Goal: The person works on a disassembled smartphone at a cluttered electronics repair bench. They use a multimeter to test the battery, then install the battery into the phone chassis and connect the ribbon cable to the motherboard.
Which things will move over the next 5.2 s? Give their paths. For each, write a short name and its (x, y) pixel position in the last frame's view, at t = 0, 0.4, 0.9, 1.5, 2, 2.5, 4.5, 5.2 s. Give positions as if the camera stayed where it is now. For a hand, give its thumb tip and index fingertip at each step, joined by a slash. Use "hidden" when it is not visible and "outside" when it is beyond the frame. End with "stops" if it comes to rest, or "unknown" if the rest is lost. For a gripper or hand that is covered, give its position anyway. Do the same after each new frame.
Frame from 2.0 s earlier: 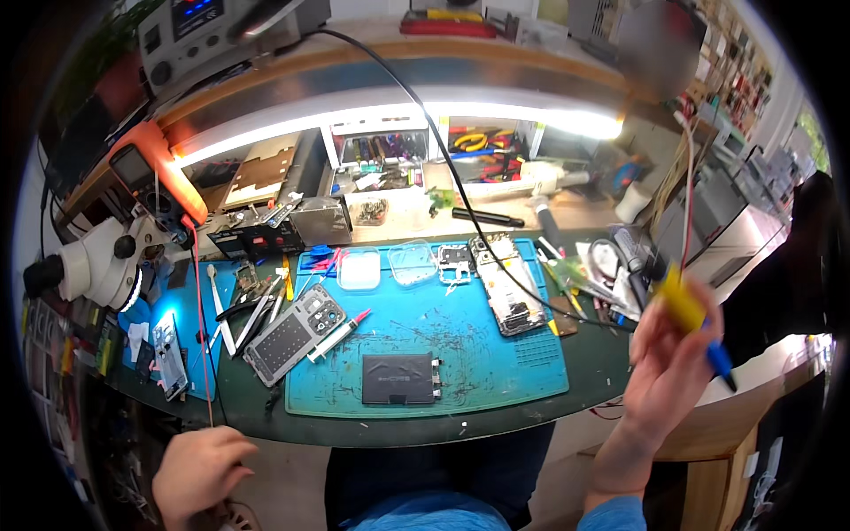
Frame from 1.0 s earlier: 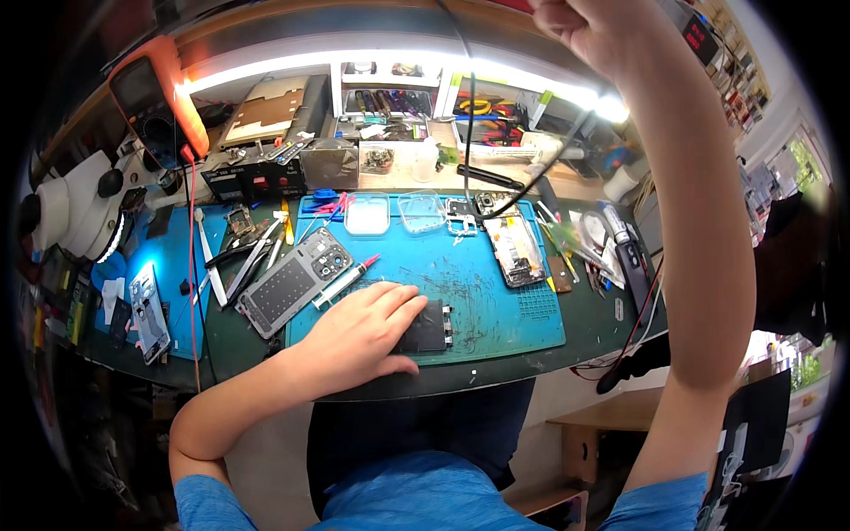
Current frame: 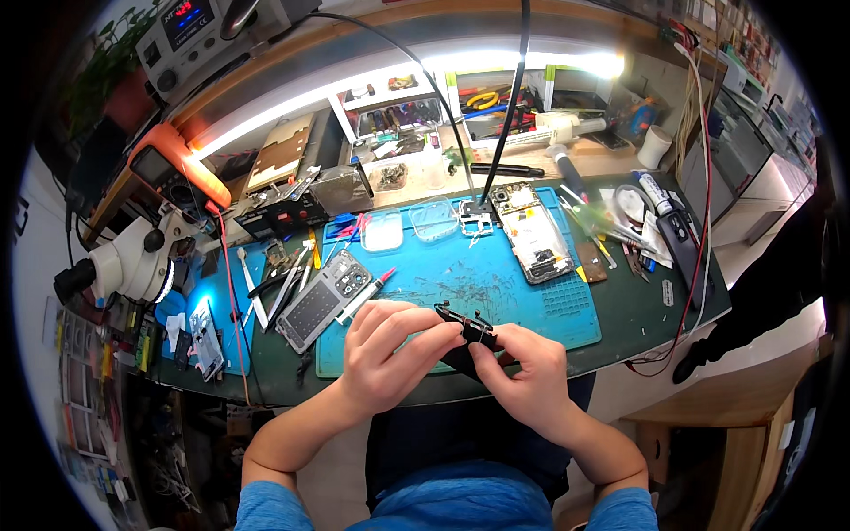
black phone battery: (467, 345) (464, 347) (471, 352) (463, 355) (462, 354) (449, 347) (469, 319) (469, 319)
left hand: (455, 343)/(453, 326) (444, 339)/(444, 330) (436, 346)/(435, 334) (432, 356)/(430, 336) (440, 366)/(436, 337) (429, 358)/(429, 346) (346, 451)/(351, 447) (269, 411)/(279, 416)
right hand: (472, 350)/(469, 330) (470, 355)/(470, 335) (470, 355)/(468, 335) (471, 355)/(461, 340) (458, 359)/(459, 335) (460, 359)/(457, 334) (366, 464)/(350, 428) (570, 455)/(564, 400)

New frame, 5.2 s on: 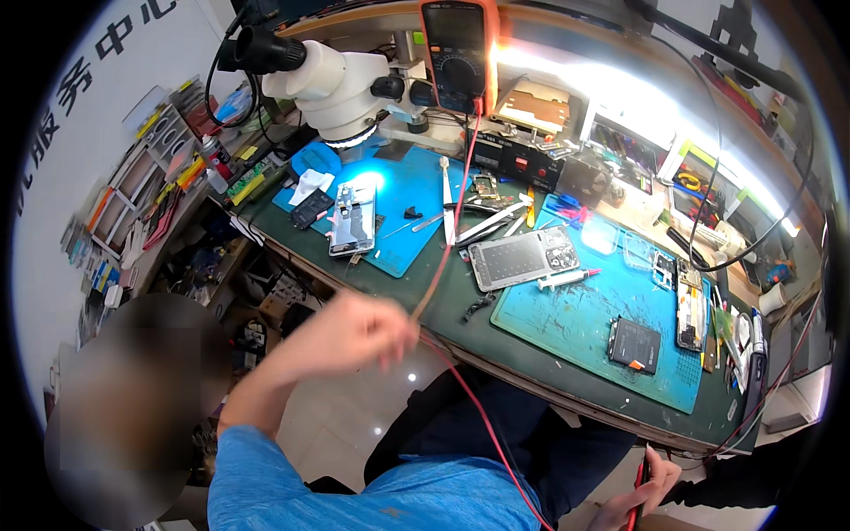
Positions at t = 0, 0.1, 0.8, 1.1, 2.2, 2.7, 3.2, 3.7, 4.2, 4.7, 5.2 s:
red multimeter probe: (639, 494) (643, 488) (581, 424) (585, 415) (579, 405) (575, 405) (584, 412) stops
black multimeter probe: (645, 486) (652, 483) (542, 400) (535, 340) (537, 355) (533, 362) (543, 363) (541, 363) (542, 366) (537, 366) (531, 379)
left hand: (401, 327)/(402, 337) (419, 211)/(421, 219) (548, 375)/(575, 360) (557, 346)/(579, 333) (560, 355)/(581, 341) (558, 358)/(578, 345) (563, 359)/(584, 346) (562, 359)/(584, 347) (565, 357)/(583, 347) (560, 358)/(582, 347) (552, 371)/(579, 363)
right hand: (649, 483)/(647, 443) (658, 479)/(652, 441) (559, 417)/(583, 399) (569, 400)/(592, 383) (569, 391)/(584, 375) (567, 393)/(581, 376) (581, 388)/(592, 374) (579, 389)/(589, 376) (577, 390)/(587, 375) (575, 391)/(586, 373) (571, 404)/(584, 385)

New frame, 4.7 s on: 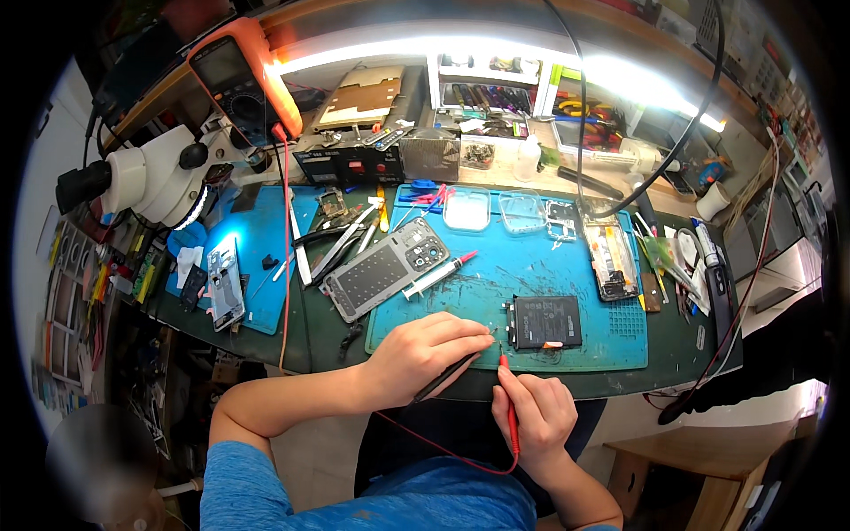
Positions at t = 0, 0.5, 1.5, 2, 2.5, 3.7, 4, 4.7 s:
black phone battery: (546, 321) (546, 321) (552, 317) (557, 333) (547, 348) (545, 354) (541, 357) (548, 346)
black multimeter probe: (445, 376) (438, 395) hidden hidden hidden hidden hidden hidden
left hand: (471, 358)/(489, 342) (461, 378)/(486, 364) (377, 437)/(392, 431) (499, 328)/(518, 322) (499, 320)/(516, 328) (506, 337)/(515, 327) (514, 343)/(517, 328) (506, 346)/(509, 355)
right hand: (500, 387)/(503, 368) (499, 403)/(501, 384) (558, 343)/(550, 289) (552, 357)/(575, 299) (541, 373)/(562, 313) (542, 378)/(556, 319) (539, 380)/(549, 323) (545, 372)/(566, 312)

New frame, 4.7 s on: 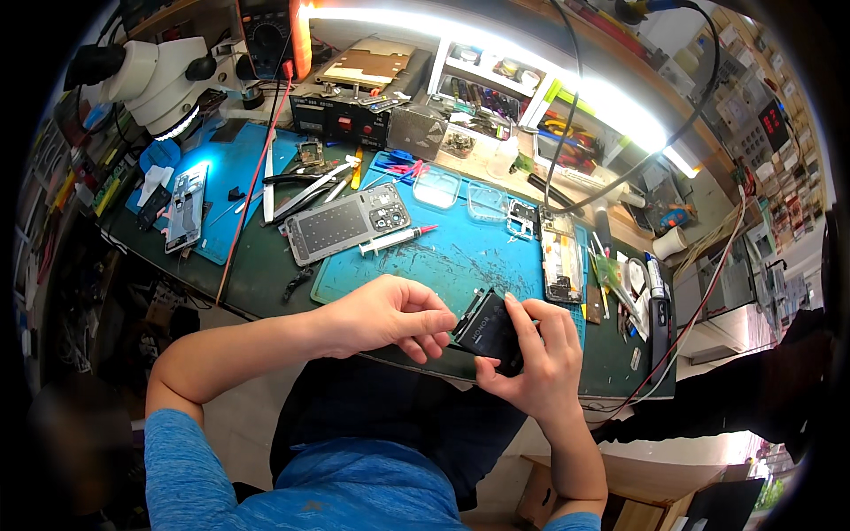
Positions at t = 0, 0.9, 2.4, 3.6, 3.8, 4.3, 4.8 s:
black phone battery: (489, 329) (568, 366) (536, 329) (443, 412) (445, 415) (445, 416) (463, 405)
green translucent plastic film: (608, 269) (608, 269) (608, 269) (496, 316) (509, 333) (506, 325) (500, 322)
left hand: (449, 319)/(449, 331) (432, 297)/(455, 275) (526, 339)/(534, 341) (425, 417)/(438, 424) (426, 419)/(434, 429) (427, 419)/(435, 432) (443, 411)/(459, 416)
right hand: (482, 354)/(512, 299) (592, 367)/(545, 345) (529, 354)/(566, 310) (492, 364)/(488, 321) (520, 355)/(511, 339) (529, 340)/(527, 335) (515, 349)/(508, 327)

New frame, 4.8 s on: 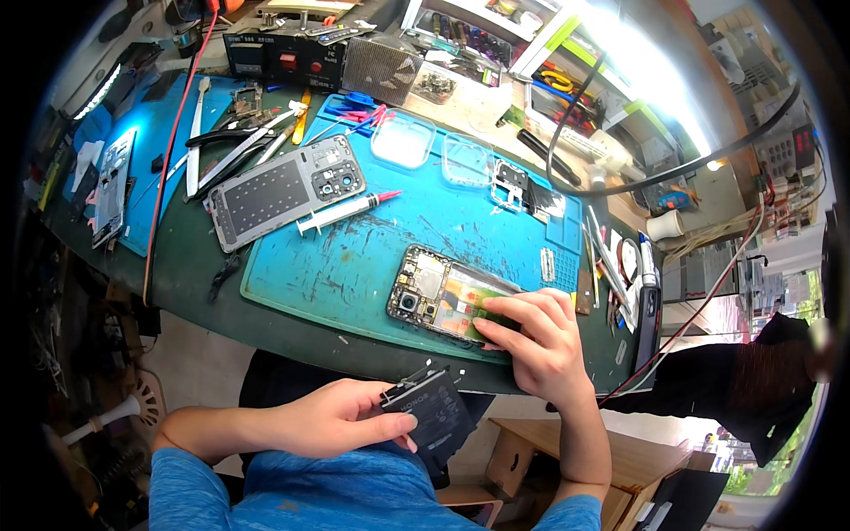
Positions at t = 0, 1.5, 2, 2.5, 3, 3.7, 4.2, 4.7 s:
black phone battery: (430, 413) (498, 310) (500, 309) (506, 299) (565, 263) (570, 262) (565, 264) (526, 288)
left hand: (408, 424)/(426, 421) (428, 380)/(438, 353) (422, 371)/(444, 343) (423, 370)/(444, 340) (448, 322)/(449, 284) (456, 286)/(441, 270) (452, 285)/(441, 267) (449, 274)/(448, 260)
right hand: (493, 343)/(485, 320) (497, 345)/(493, 292) (496, 344)/(497, 289) (505, 336)/(511, 280) (548, 297)/(573, 247) (551, 289)/(579, 245) (546, 292)/(575, 247) (521, 321)/(535, 271)

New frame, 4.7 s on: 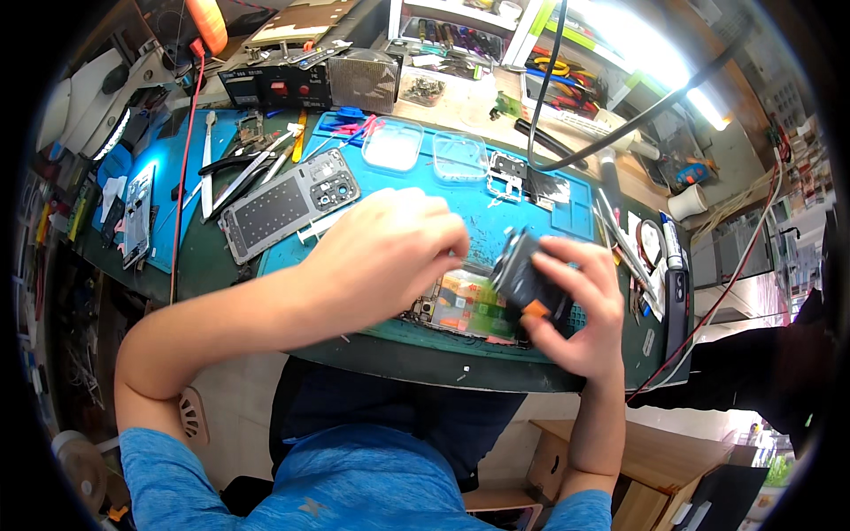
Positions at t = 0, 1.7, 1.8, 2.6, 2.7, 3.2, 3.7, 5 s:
black phone battery: (531, 279) (498, 316) (498, 316) (500, 316) (510, 314) (516, 305) (515, 301) (542, 322)
left hand: (447, 270)/(445, 256) (406, 346)/(433, 269) (406, 346)/(434, 269) (409, 346)/(437, 270) (410, 346)/(436, 269) (445, 335)/(451, 308) (451, 323)/(446, 312) (467, 305)/(494, 248)
right hand: (531, 314)/(537, 260) (497, 351)/(488, 297) (498, 352)/(489, 297) (501, 349)/(492, 295) (507, 347)/(498, 293) (509, 335)/(515, 286) (505, 330)/(514, 280) (597, 329)/(513, 296)

